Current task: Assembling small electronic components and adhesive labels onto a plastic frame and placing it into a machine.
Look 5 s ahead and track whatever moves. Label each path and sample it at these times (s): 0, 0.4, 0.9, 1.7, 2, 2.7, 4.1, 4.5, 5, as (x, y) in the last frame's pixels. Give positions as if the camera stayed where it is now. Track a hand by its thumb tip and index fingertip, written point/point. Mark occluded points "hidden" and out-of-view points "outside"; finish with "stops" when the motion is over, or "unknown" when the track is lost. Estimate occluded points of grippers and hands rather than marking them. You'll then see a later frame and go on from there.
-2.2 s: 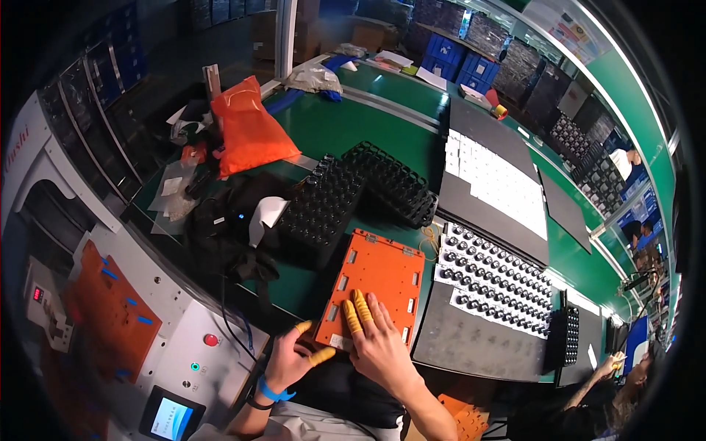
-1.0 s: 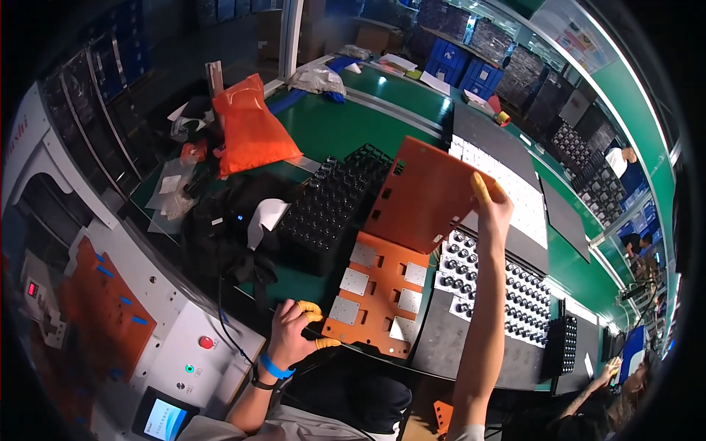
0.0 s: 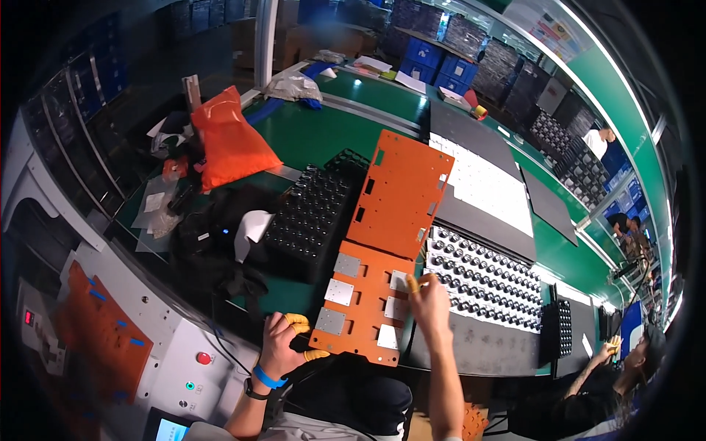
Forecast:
white square board with black lens: (400, 281) (405, 279) (455, 301) (432, 325) (434, 305) (440, 294) (436, 277) (440, 296) (440, 296)
white square board with black lens: (396, 309) (397, 307) (457, 320) (444, 332) (443, 334) (441, 337) (441, 337) (441, 337) (429, 319)
right hand: (409, 277)/(420, 283) (405, 284)/(411, 293) (450, 316)/(456, 321) (428, 339)/(443, 330) (434, 320)/(439, 307) (445, 305)/(448, 291) (434, 281)/(437, 270) (443, 319)/(458, 323) (434, 330)/(438, 316)

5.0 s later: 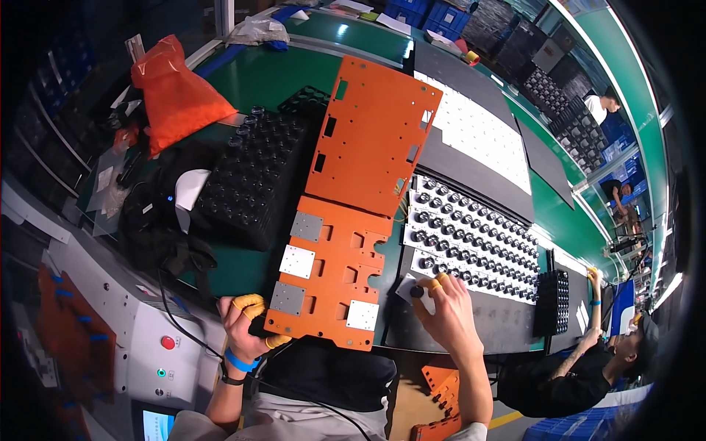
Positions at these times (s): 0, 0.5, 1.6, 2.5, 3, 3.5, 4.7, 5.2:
white square board with black lens: (413, 290) (413, 258) stops
white square board with black lens: (362, 315) (362, 315) (362, 315) (362, 315) (380, 316) (507, 320) (529, 310) (531, 308)
left hand: (295, 333)/(262, 311) (293, 336)/(259, 309) (295, 334)/(263, 310) (280, 320)/(260, 304) (282, 279)/(269, 272) (280, 272)/(267, 260) (269, 274)/(261, 262) (270, 275)/(261, 263)
right hand: (419, 302)/(423, 285) (418, 269)/(419, 252) (416, 265)/(420, 248) (384, 285)/(400, 291) (385, 315)/(399, 323) (512, 331)/(518, 322) (529, 311)/(536, 311) (532, 301)/(540, 301)

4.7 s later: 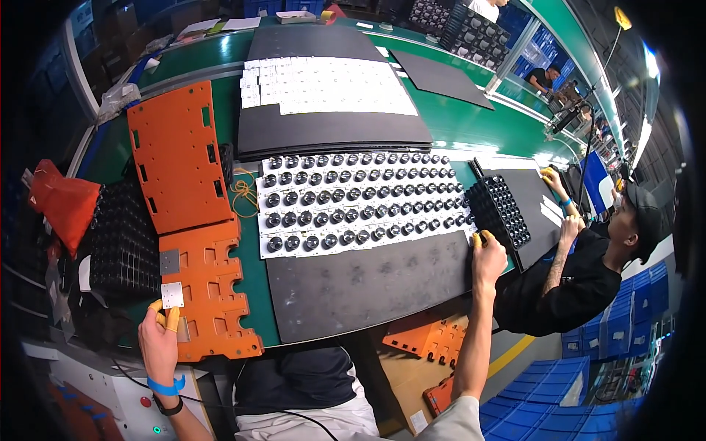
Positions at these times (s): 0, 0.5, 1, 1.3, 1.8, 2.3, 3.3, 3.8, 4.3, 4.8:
right hand: (475, 235)/(485, 231) (473, 224)/(483, 219) (470, 218)/(478, 216) (472, 218)/(479, 217) (461, 219)/(469, 216) (459, 218)/(467, 216) (433, 224)/(444, 220) (434, 226)/(445, 223) (441, 226)/(452, 222) (324, 266)/(319, 243)

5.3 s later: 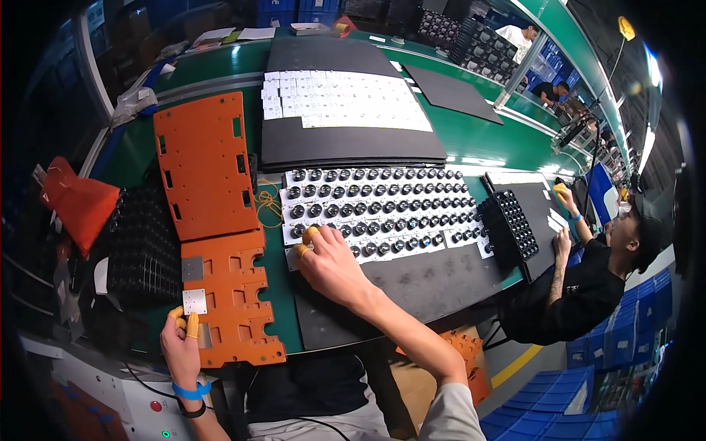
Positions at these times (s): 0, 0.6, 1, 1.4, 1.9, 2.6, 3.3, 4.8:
left hand: (191, 316)/(185, 310) (191, 315)/(185, 309) (191, 315)/(186, 310) (189, 331)/(171, 317) (311, 342)/(295, 318) (266, 329)/(256, 308) stops
right hand: (302, 261)/(300, 249) (309, 261)/(307, 251) (312, 261)/(308, 246) (440, 236)/(444, 219) (444, 245)/(445, 230) (437, 245)/(438, 232) (424, 251)/(425, 235) (393, 255)/(393, 236)

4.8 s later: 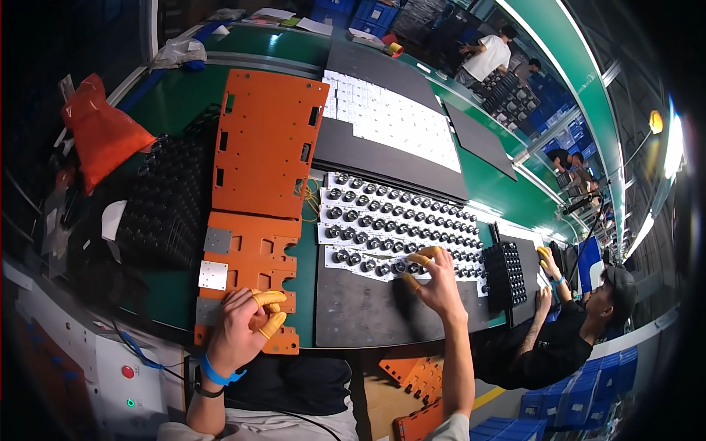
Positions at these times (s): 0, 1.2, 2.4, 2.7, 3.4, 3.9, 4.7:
left hand: (282, 317)/(279, 300) (282, 317)/(280, 300) (284, 317)/(280, 299) (284, 317)/(280, 301) (284, 318)/(280, 301) (284, 318)/(280, 302) (211, 297)/(197, 284)
right hand: (408, 275)/(412, 258) (392, 276)/(394, 259) (360, 271)/(363, 251) (365, 270)/(363, 253) (351, 269)/(353, 248) (357, 272)/(353, 247) (354, 277)/(347, 262)

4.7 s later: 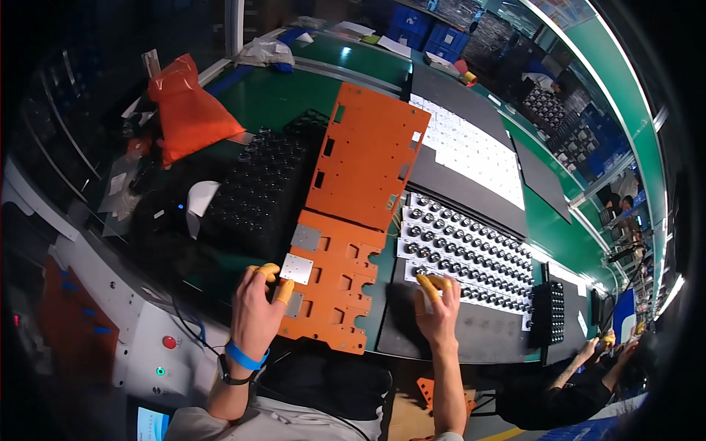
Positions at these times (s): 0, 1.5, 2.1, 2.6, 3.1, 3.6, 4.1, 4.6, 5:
white square board with black lens: (291, 303) (342, 326) (401, 269) (403, 269) (399, 269) (402, 269) stops
left hand: (284, 288)/(272, 274) (341, 325)/(351, 322) (325, 317)/(322, 305) (326, 319)/(322, 308) (300, 300)/(292, 286) (276, 266)/(272, 251) (268, 239)/(261, 216) (275, 233)/(265, 222) (276, 230)/(269, 220)
right hand: (419, 292)/(417, 277) (352, 335)/(362, 317) (407, 276)/(410, 259) (409, 276)/(412, 261) (391, 284)/(396, 266) (375, 291)/(386, 265) (367, 300)/(381, 273) (366, 301)/(378, 273) (363, 301)/(371, 276)

